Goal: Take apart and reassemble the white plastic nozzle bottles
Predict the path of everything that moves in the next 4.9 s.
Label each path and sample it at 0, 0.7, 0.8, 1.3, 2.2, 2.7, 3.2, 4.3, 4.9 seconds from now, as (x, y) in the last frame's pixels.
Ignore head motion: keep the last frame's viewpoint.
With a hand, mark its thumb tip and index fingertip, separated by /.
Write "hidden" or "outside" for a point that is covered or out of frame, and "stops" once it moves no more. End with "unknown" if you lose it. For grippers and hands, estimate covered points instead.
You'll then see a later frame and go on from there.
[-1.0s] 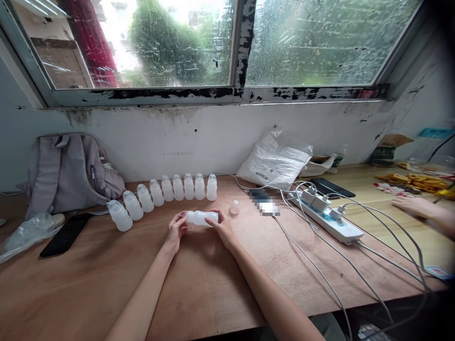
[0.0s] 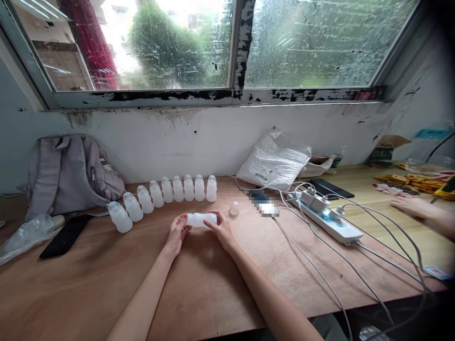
white plastic bottle: (204, 220) (193, 232) (193, 233) (193, 239) (187, 224) (189, 224) (189, 225) (195, 230) (187, 229)
clear bottle cap: (235, 209) (235, 209) (235, 209) (235, 209) (234, 208) (218, 219) (215, 223) (213, 217) (209, 226)
white collar with clear nozzle: (188, 220) (179, 220) (178, 221) (178, 223) (188, 207) (193, 207) (195, 208) (208, 219) (204, 227)
left hand: (186, 216)/(186, 214) (183, 213)/(189, 216) (187, 215)/(190, 219) (186, 220)/(189, 220) (186, 217)/(190, 216) (186, 216)/(190, 218) (186, 217)/(191, 218) (196, 222)/(197, 222) (177, 219)/(183, 223)
right hand: (206, 220)/(209, 213) (190, 242)/(193, 228) (190, 243)/(192, 230) (193, 233)/(195, 236) (235, 210)/(239, 201) (232, 213)/(230, 204) (218, 223)/(215, 212) (216, 213)/(214, 215) (211, 227)/(208, 220)

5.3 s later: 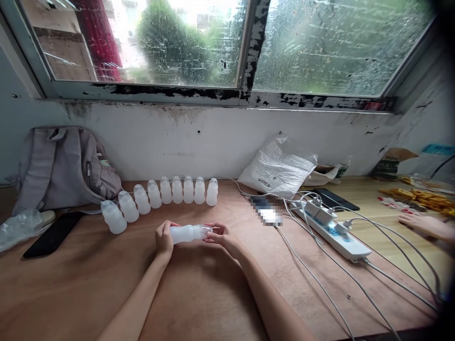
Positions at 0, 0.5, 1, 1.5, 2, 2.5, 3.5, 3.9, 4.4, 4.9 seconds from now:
white plastic bottle: (184, 234) (185, 236) (189, 238) (190, 236) (191, 235) (193, 229) (206, 221) (225, 202) (225, 194) hidden
clear bottle cap: (208, 231) (208, 234) (211, 235) (211, 231) (213, 229) (213, 222) (206, 210) (226, 193) (228, 185) hidden
white collar with clear nozzle: (201, 231) (202, 234) (204, 236) (205, 232) (206, 230) (208, 223) (206, 213) (226, 195) (227, 188) hidden
left hand: (171, 223)/(179, 228) (175, 224)/(178, 233) (179, 225)/(180, 234) (180, 225)/(181, 233) (182, 224)/(184, 231) (185, 221)/(187, 219) (201, 239)/(200, 228) (201, 241)/(201, 232) stops
right hand: (208, 234)/(206, 226) (210, 237)/(207, 229) (211, 239)/(208, 230) (212, 232)/(208, 223) (214, 229)/(209, 221) (216, 220)/(212, 214) (203, 231)/(206, 220) (219, 210)/(225, 203) (220, 201)/(226, 196) unknown

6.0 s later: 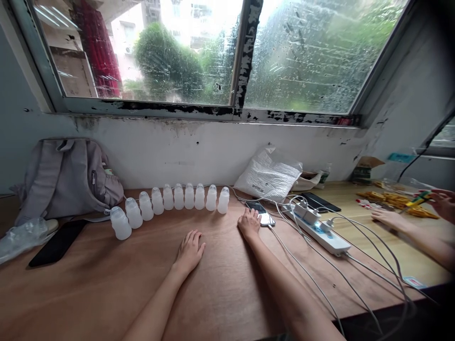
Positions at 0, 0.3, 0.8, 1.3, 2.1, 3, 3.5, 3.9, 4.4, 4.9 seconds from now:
white plastic bottle: (122, 226) (122, 226) (122, 226) (121, 225) (208, 246) (212, 245) (185, 232) (190, 231) (201, 250) (191, 240)
clear bottle cap: (117, 212) (117, 212) (117, 212) (117, 213) (221, 237) (227, 238) (226, 228) (225, 221) stops
white screw collar ring: (118, 216) (118, 216) (118, 216) (119, 217) (218, 240) (222, 240) (194, 222) (199, 220) (209, 233) (199, 221)
clear nozzle tip: hidden hidden hidden hidden hidden hidden (199, 216) (204, 213) (214, 216) (203, 212)
left hand: (204, 243)/(202, 235) (204, 241)/(201, 230) (184, 243)/(187, 238) (129, 226)/(114, 225) (211, 254)/(209, 237) (211, 252)/(212, 236) (189, 235)/(183, 223) (194, 236)/(189, 222) (201, 237)/(210, 247) (188, 231)/(202, 236)
right hand: (243, 216)/(248, 209) (228, 226)/(227, 222) (217, 234)/(215, 232) (218, 234)/(216, 233) (222, 226)/(219, 234) (228, 225)/(226, 234) (217, 217)/(221, 216) unknown

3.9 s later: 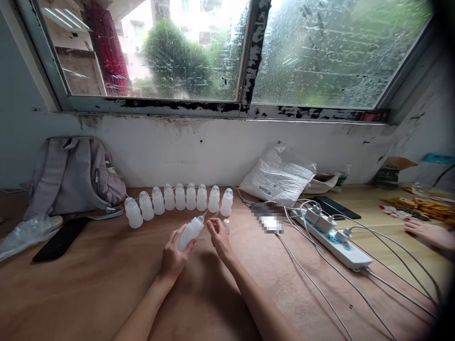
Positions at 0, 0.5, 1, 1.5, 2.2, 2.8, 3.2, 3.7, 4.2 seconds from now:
white plastic bottle: (188, 235) (199, 257) (189, 245) (196, 252) (187, 239) (130, 233) (120, 229) (116, 231) (116, 231)
white screw collar ring: (198, 224) (208, 239) (198, 225) (209, 234) (208, 235) (202, 240) (201, 239) (202, 239) hidden
clear nozzle tip: (203, 216) (215, 221) (203, 216) (214, 228) (210, 230) (205, 235) (205, 235) hidden hidden
left hand: (192, 241)/(188, 226) (199, 242)/(209, 253) (186, 235)/(201, 241) (194, 239)/(207, 252) (184, 232)/(192, 231) (138, 234)/(130, 228) (128, 229)/(115, 222) (185, 238)/(184, 224) (196, 245)/(201, 232)

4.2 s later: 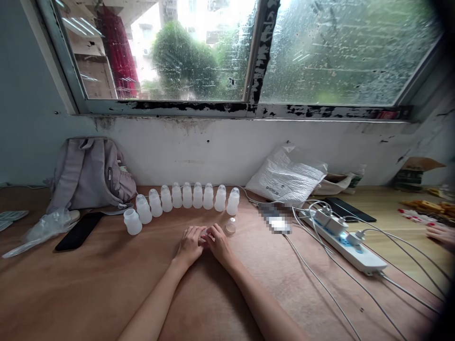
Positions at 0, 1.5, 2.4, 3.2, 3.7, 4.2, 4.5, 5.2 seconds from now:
white plastic bottle: (144, 212) (144, 212) (144, 212) (157, 202) (189, 234) (192, 230) (204, 236) (209, 249)
clear bottle cap: (141, 199) (141, 199) (141, 199) (156, 190) (187, 219) (192, 218) (214, 222) (219, 228)
white collar with clear nozzle: (141, 203) (141, 203) (141, 203) (157, 194) (187, 223) (192, 222) (211, 226) (216, 234)
left hand: (203, 241)/(207, 230) (171, 228)/(166, 221) (175, 217)/(175, 210) (163, 193)/(157, 186) (192, 221)/(187, 209) (201, 234)/(192, 225) (210, 243)/(205, 235) (213, 242)/(218, 248)
right hand: (205, 234)/(207, 237) (201, 228)/(198, 217) (204, 226)/(201, 219) (209, 225)/(207, 220) (216, 225)/(217, 219) (222, 220)/(222, 217) (213, 222)/(210, 217) (218, 217)/(215, 222)

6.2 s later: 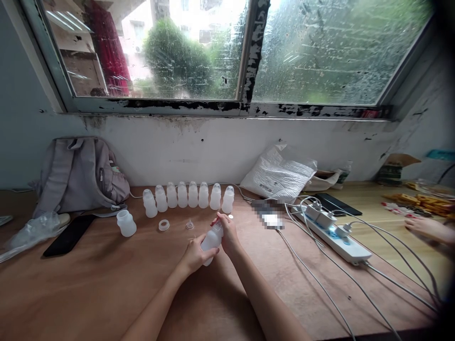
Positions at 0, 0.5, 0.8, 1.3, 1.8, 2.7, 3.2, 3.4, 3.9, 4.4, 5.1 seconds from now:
white plastic bottle: (210, 245) (209, 249) (205, 248) (196, 239) (196, 238) (203, 243) (195, 245) (187, 238) (196, 248) (185, 230) (141, 210)
clear bottle cap: (219, 225) (221, 225) (237, 216) (221, 221) stops
white collar with clear nozzle: (217, 231) (218, 232) (212, 228) (196, 219) (196, 218) (208, 229) (202, 221) (195, 216) (210, 229) (206, 227) (200, 235)
left hand: (218, 249)/(215, 244) (213, 246)/(216, 250) (210, 244)/(210, 248) (198, 234)/(202, 238) (198, 234)/(203, 239) (210, 248)/(206, 238) (192, 234)/(209, 239) (187, 229)/(201, 231) (195, 231)/(208, 243) (187, 228)/(183, 220) (147, 211)/(144, 199)
right hand: (218, 213)/(217, 221) (221, 211)/(220, 218) (239, 209)/(237, 208) (216, 219)/(216, 213) (218, 220)/(219, 214) (205, 222)/(201, 224) (211, 222)/(205, 218) (211, 219)/(208, 219) (215, 219)/(214, 222) (214, 222)/(211, 219) (204, 228)/(202, 227)

